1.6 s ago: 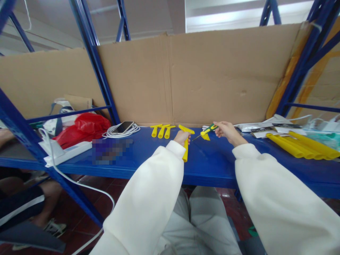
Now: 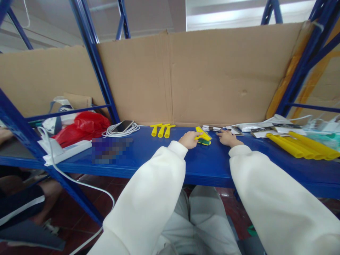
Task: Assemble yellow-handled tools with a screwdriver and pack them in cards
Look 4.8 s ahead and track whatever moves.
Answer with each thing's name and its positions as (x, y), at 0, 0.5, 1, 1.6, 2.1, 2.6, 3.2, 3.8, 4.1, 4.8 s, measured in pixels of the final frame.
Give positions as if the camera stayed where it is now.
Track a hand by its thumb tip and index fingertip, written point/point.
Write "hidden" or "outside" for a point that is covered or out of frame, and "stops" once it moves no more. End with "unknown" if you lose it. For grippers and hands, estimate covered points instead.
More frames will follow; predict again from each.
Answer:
yellow T-shaped scraper: (199, 135) (200, 136) (200, 136) (198, 134) (197, 131) (197, 129) (196, 129) (195, 139) stops
left hand: (196, 141)/(203, 137) (196, 141)/(203, 136) (196, 141)/(203, 136) (195, 140)/(201, 134) (194, 137)/(201, 131) (193, 136)/(202, 128) (194, 134)/(201, 123) (201, 137)/(200, 123) (203, 137)/(201, 125) (203, 137)/(202, 126)

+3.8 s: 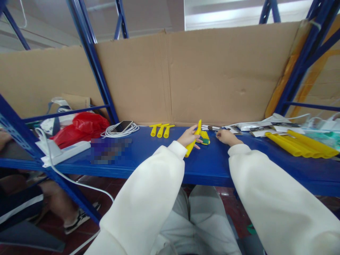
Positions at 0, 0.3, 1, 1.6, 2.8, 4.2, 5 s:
green and yellow screwdriver: (203, 141) (203, 141) (203, 141) (203, 141) (204, 142) (211, 122) (211, 122)
left hand: (200, 136)/(199, 123) (202, 137)/(200, 125) (203, 137)/(201, 126) (203, 138)/(202, 126) (201, 136)/(199, 125) (195, 135)/(191, 126) (193, 135)/(191, 127)
right hand: (218, 137)/(215, 138) (217, 137)/(214, 140) (200, 126)/(204, 128) (200, 127)/(206, 128) (200, 135)/(204, 135) (215, 113)/(219, 119) (215, 114)/(219, 119)

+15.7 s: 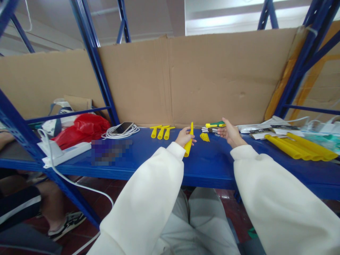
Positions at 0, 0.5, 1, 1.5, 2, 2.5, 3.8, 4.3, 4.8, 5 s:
green and yellow screwdriver: (212, 125) (209, 132) (215, 138) (216, 142) stops
black and white packaging card: (210, 130) (210, 130) (210, 130) (210, 130) (210, 130) (210, 130) (209, 129) (208, 125) (195, 121) (195, 122)
left hand: (194, 136)/(192, 127) (189, 136)/(188, 127) (190, 140)/(188, 131) (188, 139)/(187, 134) (188, 137)/(188, 132) (188, 137)/(188, 131) (188, 137)/(186, 130) (188, 135)/(186, 129) (191, 126)/(190, 123) (191, 127)/(191, 124)
right hand: (222, 118)/(220, 124) (217, 123)/(218, 127) (221, 130)/(222, 133) (224, 134)/(231, 135) (216, 135)/(216, 131) (215, 133)/(215, 128) (214, 132)/(217, 131) (214, 124)/(218, 122) (204, 122)/(204, 119) (203, 124)/(202, 120)

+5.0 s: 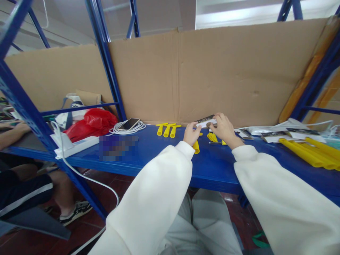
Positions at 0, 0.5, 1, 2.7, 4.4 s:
yellow T-shaped scraper: (197, 143) (197, 143) (197, 143) (184, 131) hidden
black and white packaging card: (206, 121) (206, 125) (203, 124) (206, 126) (200, 128)
left hand: (199, 126)/(199, 123) (199, 127)/(195, 124) (197, 126)/(191, 121) (176, 124)/(180, 124) unknown
right hand: (212, 123)/(211, 119) (212, 125)/(213, 120) (212, 125)/(214, 125) (215, 125)/(219, 127) (208, 131)/(214, 133)

